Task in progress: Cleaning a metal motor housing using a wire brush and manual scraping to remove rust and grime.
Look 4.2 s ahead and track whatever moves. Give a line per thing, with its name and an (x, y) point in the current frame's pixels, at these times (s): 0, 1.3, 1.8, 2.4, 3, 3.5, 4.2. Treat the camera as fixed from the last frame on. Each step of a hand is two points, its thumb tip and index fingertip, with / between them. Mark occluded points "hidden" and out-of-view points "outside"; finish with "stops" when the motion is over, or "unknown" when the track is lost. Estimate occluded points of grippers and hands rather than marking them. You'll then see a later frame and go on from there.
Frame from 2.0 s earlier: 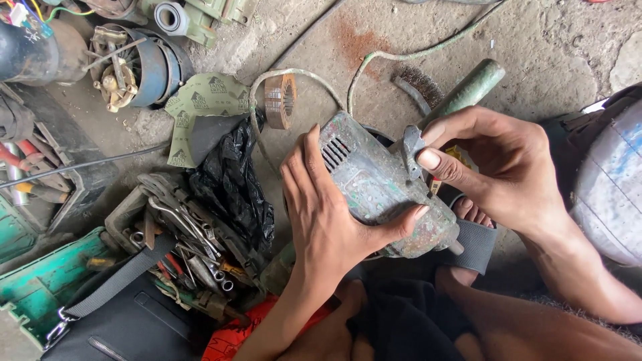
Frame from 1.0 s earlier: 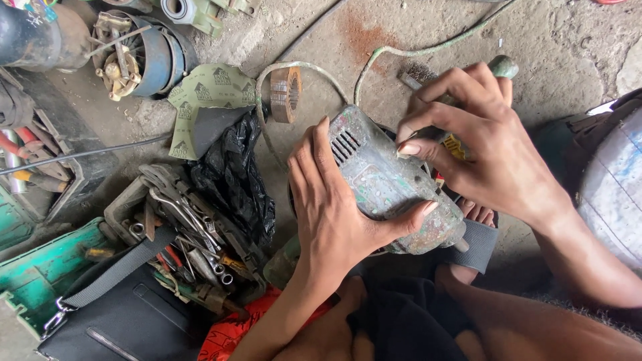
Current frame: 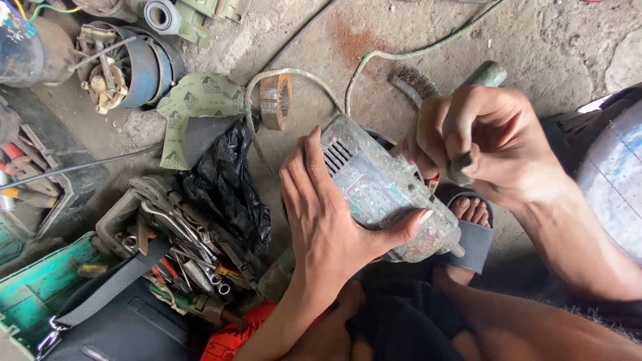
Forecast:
worn grey-green electric drill: (386, 189) (383, 189) (382, 188) (381, 191) (378, 192) stops
small folded piece of sandpaper: (461, 168) (394, 152) (370, 128) (386, 167) (382, 177) (369, 154) (373, 165)
left hand: (428, 212)/(318, 131) (428, 210)/(316, 130) (427, 209)/(316, 130) (426, 215)/(316, 130) (422, 220)/(315, 130) (419, 224)/(314, 132) (421, 228)/(316, 134)
right hand: (450, 167)/(457, 155) (393, 169)/(397, 149) (357, 146)/(392, 135) (380, 171)/(400, 158) (390, 172)/(382, 159) (398, 142)/(368, 140) (400, 152)/(383, 150)

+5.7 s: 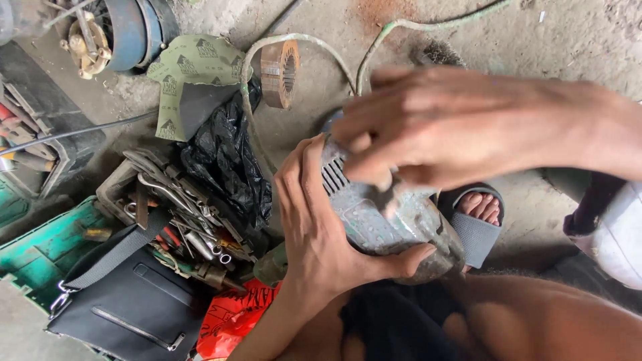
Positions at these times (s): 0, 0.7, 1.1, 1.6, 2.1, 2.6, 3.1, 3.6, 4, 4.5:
worn grey-green electric drill: (386, 211) (386, 200) (386, 207) (380, 201) (390, 197) (388, 189) (386, 209) stops
small folded piece of sandpaper: (389, 195) (359, 136) (444, 53) (451, 115) (414, 120) (390, 132) (396, 132) (397, 138) (398, 143) (400, 149)
left hand: (429, 252)/(319, 141) (427, 237)/(311, 136) (429, 241)/(312, 144) (430, 241)/(354, 151) (424, 234)/(358, 133) (415, 202)/(308, 119) (410, 204)/(314, 131) (409, 209)/(312, 133) (422, 219)/(315, 134) (425, 225)/(316, 131)
right hand: (404, 159)/(395, 168) (378, 147)/(363, 136) (431, 71)/(445, 43) (470, 127)/(459, 117) (422, 131)/(418, 106) (387, 151)/(385, 123) (401, 150)/(389, 120) (394, 156)/(408, 138) (381, 146)/(400, 137) (407, 172)/(409, 149)

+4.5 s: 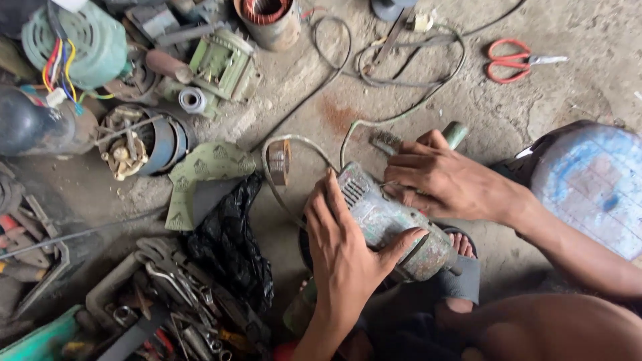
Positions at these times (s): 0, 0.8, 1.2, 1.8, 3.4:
small folded piece of sandpaper: (389, 187) (391, 199) (380, 186) (387, 196) (452, 150)
left hand: (426, 230)/(328, 175) (424, 227)/(331, 174) (425, 230)/(330, 175) (424, 226)/(330, 173) (436, 254)/(381, 176)
right hand: (399, 201)/(395, 186) (404, 200)/(394, 183) (393, 196)/(385, 180) (396, 197)/(390, 183) (449, 156)/(455, 138)

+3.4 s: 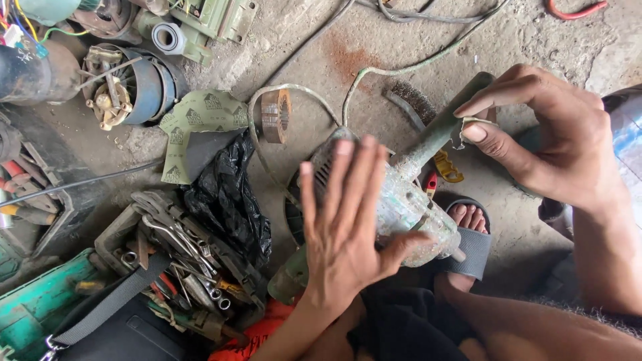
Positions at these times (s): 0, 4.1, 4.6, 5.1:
worn grey-green electric drill: (393, 205) (384, 190) stops
small folded piece of sandpaper: (469, 128) (368, 216) (373, 221) (361, 211)
left hand: (427, 253)/(378, 155) (361, 221)/(361, 214) (365, 226)/(364, 217) (365, 213)/(366, 206)

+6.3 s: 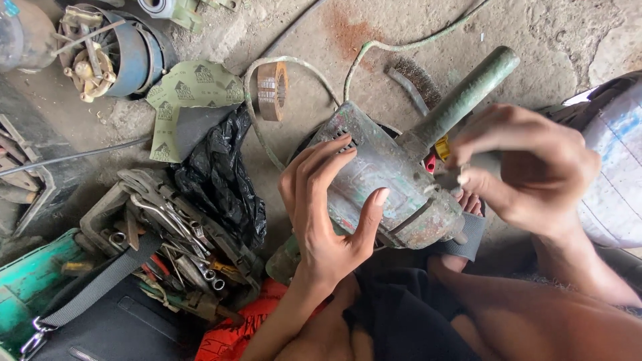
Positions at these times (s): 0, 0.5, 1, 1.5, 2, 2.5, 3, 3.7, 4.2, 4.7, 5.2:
small folded piece of sandpaper: (451, 178) (433, 171) (431, 175) (426, 165) (400, 194) (398, 192) (400, 194) (400, 192) (432, 171) (435, 163) (440, 155)
left hand: (385, 190)/(352, 152) (380, 188)/(348, 153) (379, 186)/(348, 151) (380, 186)/(351, 153) (383, 203)/(377, 193) (384, 196)/(371, 184) (386, 196)/(381, 188) (378, 201)/(375, 197) (299, 195)/(309, 187) (419, 232)/(335, 143) (389, 221)/(314, 126)
right hand: (450, 178)/(463, 163) (444, 175)/(454, 172) (447, 187)/(450, 179) (432, 173)/(437, 172) (413, 209)/(415, 212) (413, 220)/(413, 211) (410, 216)/(408, 211) (417, 209)/(417, 206) (444, 183)/(447, 178) (442, 174)/(452, 167) (447, 167)/(458, 158)

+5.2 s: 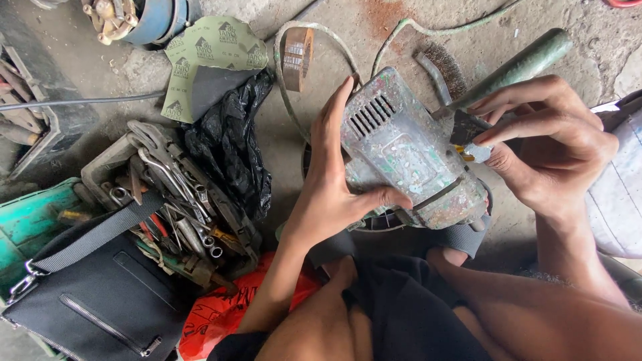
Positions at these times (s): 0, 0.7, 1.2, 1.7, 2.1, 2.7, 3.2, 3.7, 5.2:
small folded piece of sandpaper: (469, 134) (479, 142) (468, 150) (436, 140) (442, 137) (409, 104) (433, 150) (411, 101) (404, 111)
left hand: (409, 197)/(346, 88) (341, 136)/(342, 100) (354, 142)/(344, 102) (452, 211)/(350, 89) (454, 187)/(354, 83) (456, 192)/(359, 86) (455, 193)/(360, 87) (459, 193)/(359, 87) (453, 189)/(360, 89)
right hand: (475, 148)/(489, 139) (468, 148)/(487, 123) (472, 151)/(476, 139) (443, 144)/(440, 127) (427, 151)/(452, 130) (416, 120)/(435, 90) (451, 162)/(438, 133) (412, 131)/(438, 98) (403, 139)/(431, 107)

